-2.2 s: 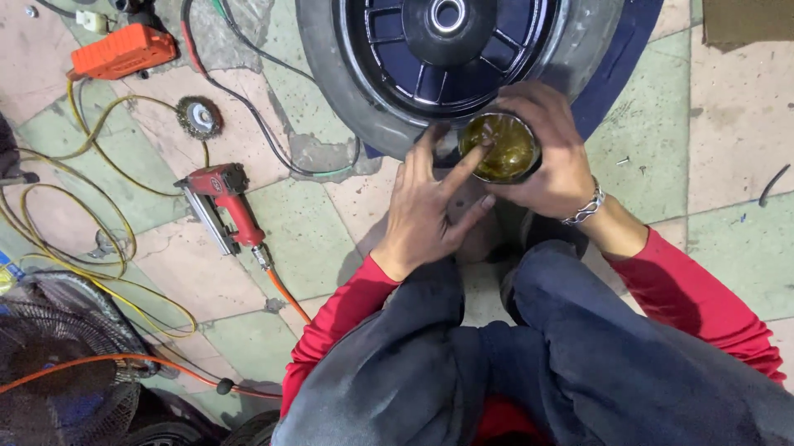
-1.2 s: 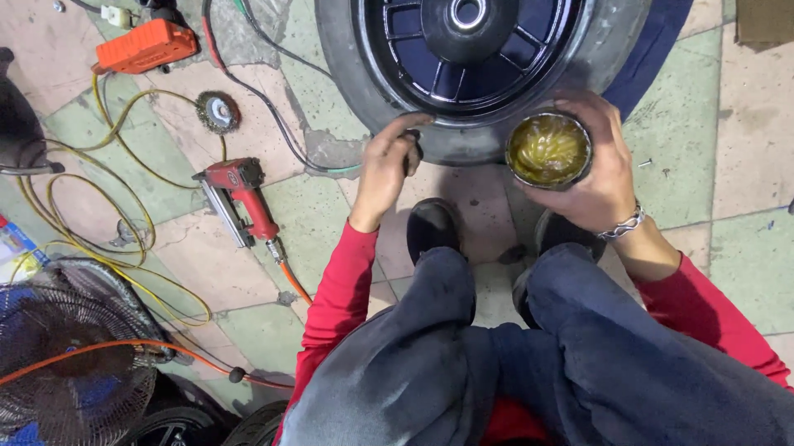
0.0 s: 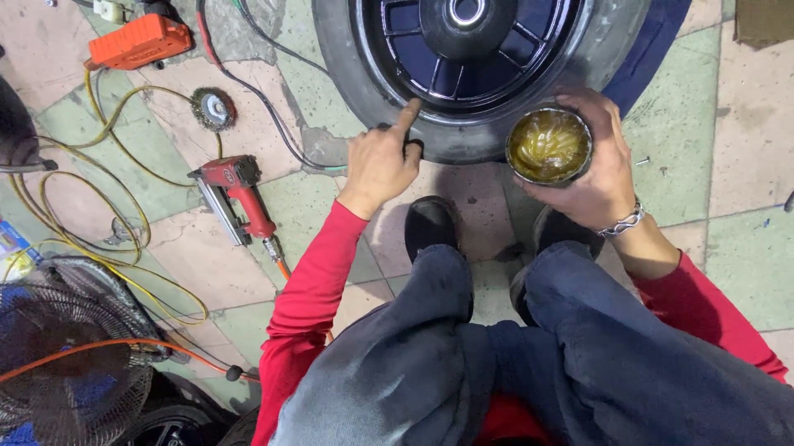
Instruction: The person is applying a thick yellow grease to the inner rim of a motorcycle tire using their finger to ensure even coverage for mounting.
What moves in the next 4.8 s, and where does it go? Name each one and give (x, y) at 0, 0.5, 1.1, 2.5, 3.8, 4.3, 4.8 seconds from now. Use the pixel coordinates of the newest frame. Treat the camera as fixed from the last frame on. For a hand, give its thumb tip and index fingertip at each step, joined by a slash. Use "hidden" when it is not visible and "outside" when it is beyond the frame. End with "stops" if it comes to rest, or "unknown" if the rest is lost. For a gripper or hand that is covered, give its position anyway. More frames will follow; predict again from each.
open can of yellow grease: (548, 146) (550, 145) (548, 146) (555, 138) (558, 143) (561, 141) (593, 130)
left hand: (413, 149)/(421, 103) (385, 143)/(397, 92) (394, 139)/(401, 86) (414, 137)/(422, 94) (439, 160)/(442, 126) (460, 167)/(463, 112) (412, 157)/(438, 157)
right hand: (518, 176)/(567, 99) (519, 177)/(568, 101) (518, 180)/(568, 101) (524, 176)/(576, 94) (524, 175)/(584, 96) (523, 175)/(585, 99) (551, 167)/(614, 84)

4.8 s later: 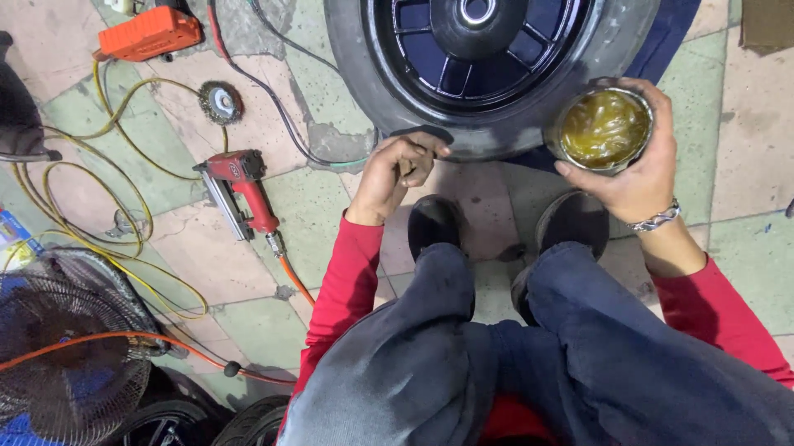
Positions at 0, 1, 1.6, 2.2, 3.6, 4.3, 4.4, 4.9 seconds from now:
open can of yellow grease: (603, 129) (602, 133) (602, 133) (600, 132) (681, 53) (540, 230) (553, 213) (549, 178)
left hand: (421, 153)/(448, 153) (449, 122)/(449, 114) (436, 113)/(447, 116) (429, 138)/(433, 110) (341, 100)/(324, 80) outside outside (347, 108)/(330, 91)
right hand: (560, 165)/(625, 84) (561, 170)/(628, 88) (560, 169)/(628, 87) (559, 171)/(628, 88) (663, 82)/(687, 9) (528, 271)/(528, 194) (532, 250)/(542, 174) (525, 219)/(552, 144)

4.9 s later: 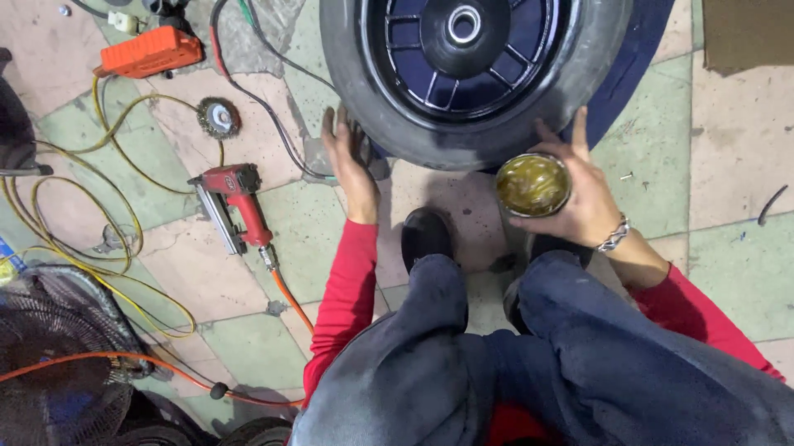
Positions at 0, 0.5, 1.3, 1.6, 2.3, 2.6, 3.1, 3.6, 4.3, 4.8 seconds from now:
open can of yellow grease: (533, 186) (530, 172) (547, 162) stops
left hand: (342, 122)/(325, 106) (518, 218)/(529, 167) (409, 141)/(442, 127) (431, 147)/(448, 122) (399, 148)/(413, 114) (396, 132)/(404, 92) (435, 162)/(442, 115) (372, 126)/(387, 83) (379, 131)/(404, 100) (384, 122)/(386, 83)
right hand: (513, 226)/(536, 154) (503, 208)/(540, 127) (523, 192)/(565, 124) (527, 194)/(568, 124) (526, 193)/(570, 122) stops

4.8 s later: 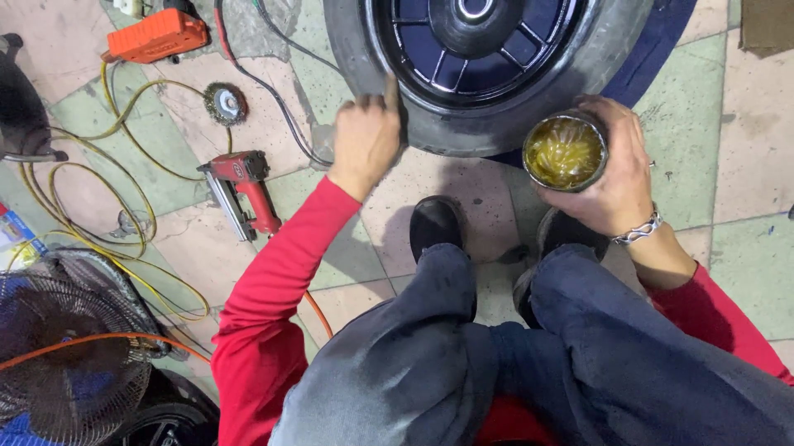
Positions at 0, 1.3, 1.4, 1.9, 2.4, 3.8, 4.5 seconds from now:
left hand: (390, 109)/(391, 68) (442, 146)/(447, 101) (459, 151)/(466, 104) (389, 127)/(394, 83) (373, 108)/(397, 76) (467, 166)/(460, 109) (464, 149)/(486, 117)

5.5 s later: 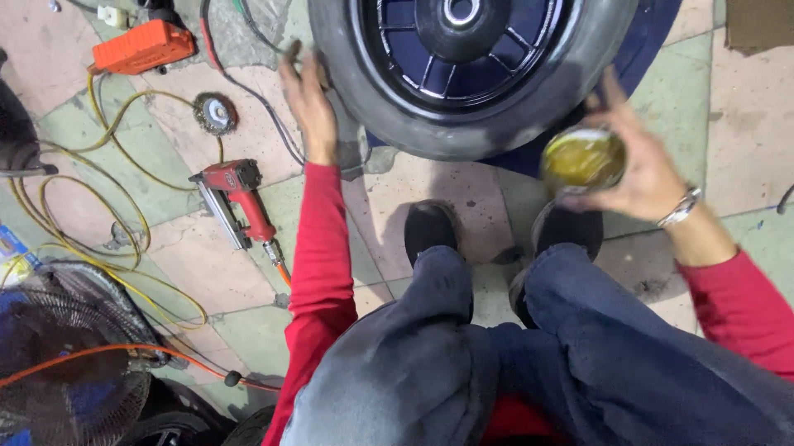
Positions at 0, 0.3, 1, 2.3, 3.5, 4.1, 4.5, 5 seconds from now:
open can of yellow grease: (582, 161) (528, 227) (523, 156) (552, 155) (552, 153) (552, 152) (555, 152) (571, 158)
right hand: (564, 196)/(575, 126) (517, 268)/(511, 188) (502, 186)/(532, 113) (521, 181)/(569, 107) (522, 184)/(572, 108) (522, 183)/(573, 105) (524, 182)/(575, 105) (528, 183)/(596, 113)

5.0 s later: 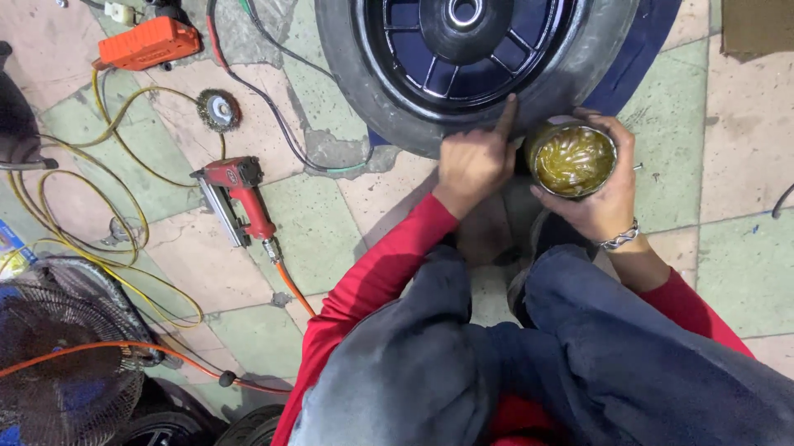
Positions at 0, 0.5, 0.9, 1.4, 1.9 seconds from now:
left hand: (506, 148)/(512, 98) (381, 121)/(393, 87) (434, 149)/(437, 121) (336, 52)/(345, 31) (362, 98)/(383, 89)

